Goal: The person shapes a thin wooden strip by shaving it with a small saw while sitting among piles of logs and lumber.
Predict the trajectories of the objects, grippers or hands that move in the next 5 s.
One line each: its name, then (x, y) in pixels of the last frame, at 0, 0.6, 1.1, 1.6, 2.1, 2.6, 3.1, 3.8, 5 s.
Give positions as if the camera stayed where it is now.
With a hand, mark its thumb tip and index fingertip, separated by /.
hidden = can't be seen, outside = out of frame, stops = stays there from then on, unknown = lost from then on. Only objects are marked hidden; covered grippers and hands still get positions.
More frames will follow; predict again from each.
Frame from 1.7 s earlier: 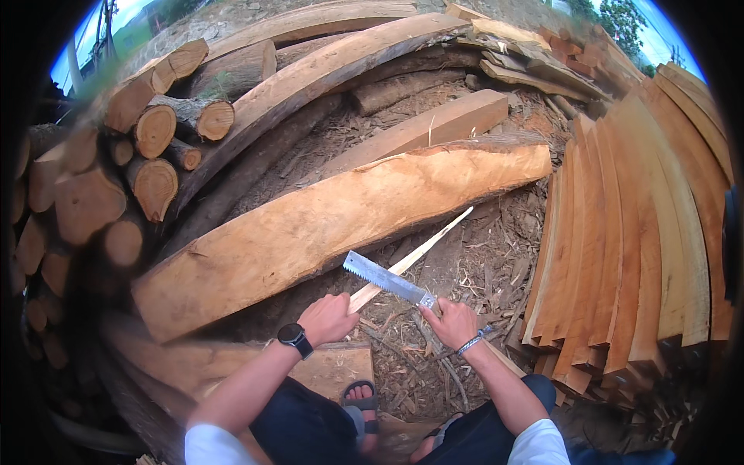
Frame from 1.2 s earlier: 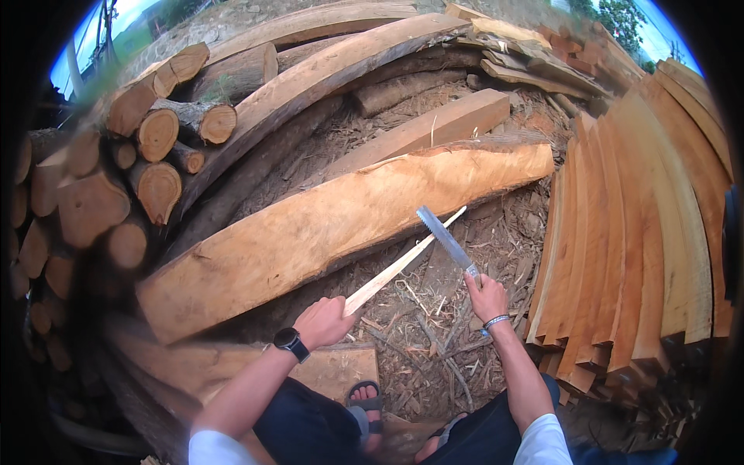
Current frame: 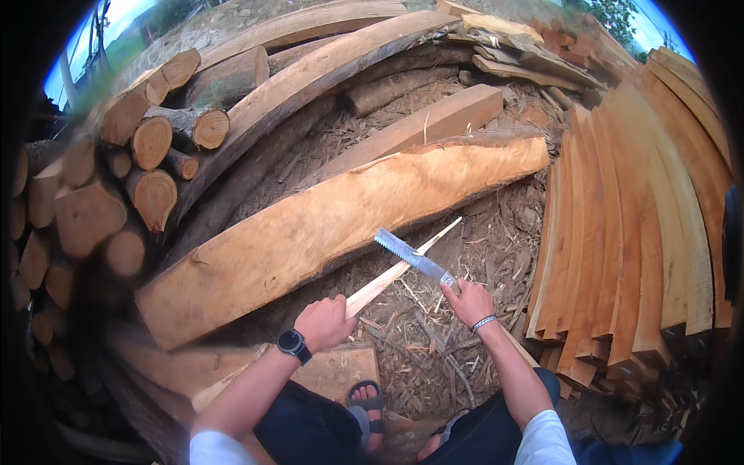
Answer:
hand saw with long wooden handle: (449, 280) (448, 279) (429, 295) (426, 294) (441, 281) (412, 303) (454, 275) (425, 292) (424, 292)
thin pale tapered wooden strip: (355, 302) (349, 301) (352, 304) (348, 304) (341, 306) (341, 308) (334, 307) (343, 305) (342, 306)
left hand: (347, 318)/(333, 314) (345, 318)/(329, 315) (346, 321)/(331, 320) (340, 322)/(326, 321) (335, 322)/(322, 321) (336, 324)/(326, 324) (330, 323)/(319, 325) (336, 321)/(323, 317) (336, 323)/(322, 317)
right hand: (437, 287)/(453, 299) (436, 290)/(452, 299) (432, 294)/(448, 304) (421, 304)/(437, 310) (427, 295)/(442, 305) (417, 305)/(434, 310) (439, 285)/(452, 297) (427, 295)/(442, 305) (428, 293)/(442, 304)

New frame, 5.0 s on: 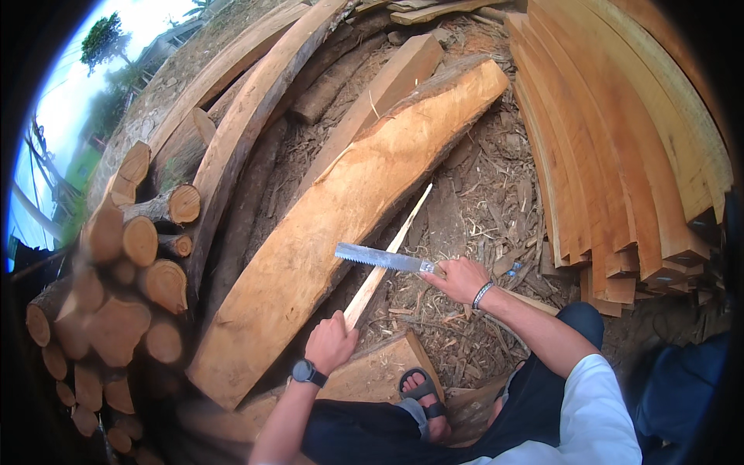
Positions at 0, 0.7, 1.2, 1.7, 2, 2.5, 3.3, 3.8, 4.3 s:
hand saw with long wooden handle: (427, 267) (435, 252) (434, 255) (445, 242) (445, 242) (435, 252) (446, 242) (444, 247) (435, 260)
right hand: (428, 267)/(452, 271) (434, 257)/(456, 266) (434, 259)/(456, 266) (435, 256)/(458, 262) (437, 255)/(458, 260) (437, 254)/(460, 261) (441, 251)/(462, 260) (439, 255)/(463, 260) (437, 263)/(459, 268)

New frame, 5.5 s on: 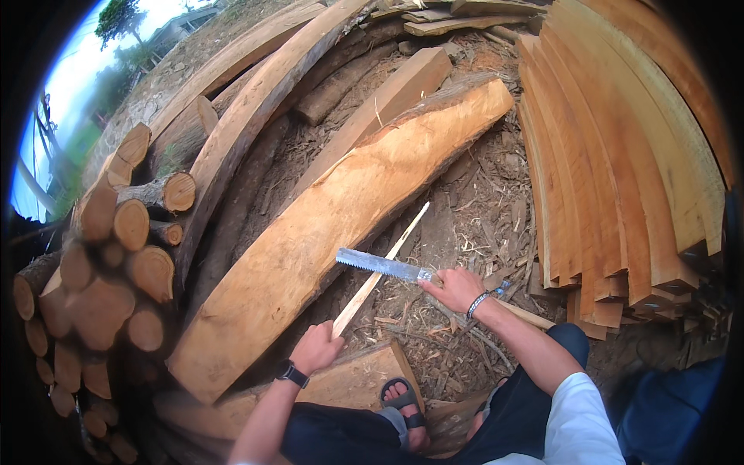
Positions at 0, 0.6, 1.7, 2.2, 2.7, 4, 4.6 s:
hand saw with long wooden handle: (425, 276) (436, 260) (437, 259) (418, 290) (447, 252) (434, 266) (426, 275)
left hand: (340, 338)/(329, 339) (342, 336)/(330, 337) (342, 337)/(330, 339) (340, 339)/(329, 340) (338, 338)/(326, 339) (336, 336)/(322, 332) (332, 332)/(318, 328)
right hand: (425, 278)/(447, 282) (429, 273)/(451, 277) (431, 272)/(453, 276) (424, 284)/(446, 287) (438, 265)/(458, 273) (433, 272)/(452, 278) (428, 275)/(449, 280)

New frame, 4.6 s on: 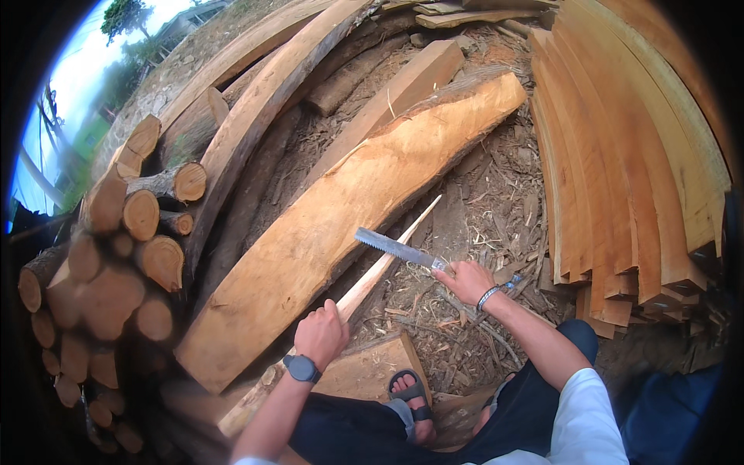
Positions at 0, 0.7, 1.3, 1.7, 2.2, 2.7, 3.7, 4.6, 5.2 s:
hand saw with long wooden handle: (438, 265) (460, 241) (453, 247) (468, 235) (440, 258) (441, 258) (428, 274) (435, 268) (451, 250)
right hand: (440, 265)/(461, 271) (453, 248)/(471, 261) (448, 252)/(468, 264) (454, 248)/(471, 261) (439, 265)/(457, 274) (442, 260)/(460, 270) (434, 269)/(454, 279) (436, 271)/(454, 281) (443, 261)/(461, 273)

